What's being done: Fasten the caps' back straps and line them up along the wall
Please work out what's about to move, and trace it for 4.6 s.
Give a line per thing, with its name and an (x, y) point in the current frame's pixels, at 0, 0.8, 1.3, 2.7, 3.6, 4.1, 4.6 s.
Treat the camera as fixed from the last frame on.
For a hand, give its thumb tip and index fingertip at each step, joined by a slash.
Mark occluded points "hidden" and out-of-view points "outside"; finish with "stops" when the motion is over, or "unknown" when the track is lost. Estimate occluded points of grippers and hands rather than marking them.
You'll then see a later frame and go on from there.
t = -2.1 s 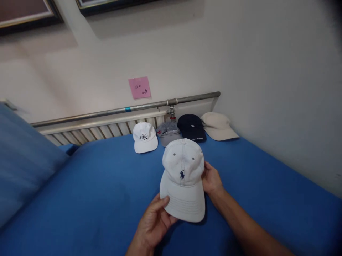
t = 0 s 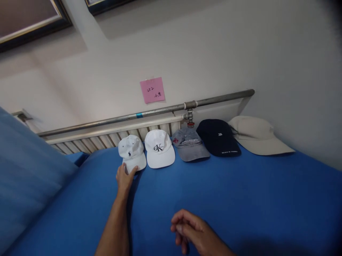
left hand: (134, 166)/(125, 163) (137, 166)/(126, 161) (131, 171)/(123, 170) (180, 189)/(158, 167) (190, 199)/(167, 173) (195, 209)/(190, 194) (203, 208)/(196, 194)
right hand: (175, 225)/(173, 225) (176, 226)/(173, 226) (177, 229)/(172, 224) (263, 194)/(265, 163) (268, 191)/(270, 163) (290, 151)/(279, 150) unknown

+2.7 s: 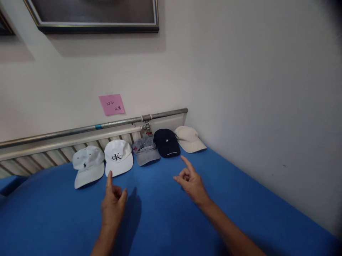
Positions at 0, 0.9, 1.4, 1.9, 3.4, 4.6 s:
beige baseball cap: (189, 139) (189, 139) (189, 139) hidden (139, 195) (133, 199)
left hand: (126, 186)/(109, 171) (132, 192)/(117, 175) (144, 203)/(143, 192) (148, 199)/(147, 190) (124, 205)/(130, 193) (144, 220)/(145, 226)
right hand: (174, 175)/(180, 156) (179, 173)/(182, 156) (202, 147)/(199, 147) unknown

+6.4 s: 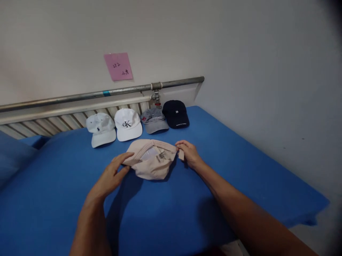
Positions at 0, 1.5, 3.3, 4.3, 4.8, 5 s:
pale cap with polo player logo: (101, 129) (101, 129) (173, 171) (160, 162) (158, 163) (158, 163)
beige baseball cap: (152, 159) outside hidden (45, 210) stops
left hand: (131, 168)/(134, 154) outside (140, 147)/(137, 141) (155, 168)/(160, 162) (160, 171)/(162, 162) (160, 171)/(163, 162)
right hand: (177, 145)/(174, 145) (175, 143)/(175, 146) (174, 153)/(173, 151) (169, 165)/(164, 167) (166, 163)/(161, 162) (166, 165)/(160, 163)

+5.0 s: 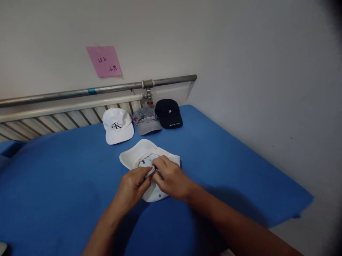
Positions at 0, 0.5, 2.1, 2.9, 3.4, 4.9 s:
pale cap with polo player logo: (150, 168) (149, 170) (155, 172) outside outside outside
white cap with CK logo: (118, 126) (118, 126) (118, 126) (118, 126) (118, 126) (156, 147)
left hand: (152, 179)/(155, 169) (147, 179)/(151, 170) (121, 166)/(128, 154) outside outside (126, 160)/(122, 152)
right hand: (159, 172)/(152, 170) (160, 169)/(153, 167) (179, 146)/(181, 144) unknown

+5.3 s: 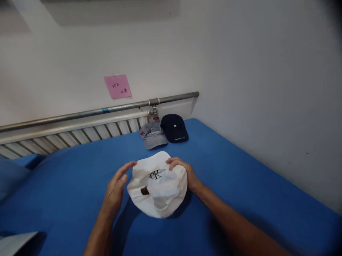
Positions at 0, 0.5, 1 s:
left hand: (128, 175)/(132, 165) (146, 185)/(148, 183) (156, 189)/(161, 183)
right hand: (170, 173)/(170, 172) (182, 168)/(178, 165) (164, 185)/(161, 186)

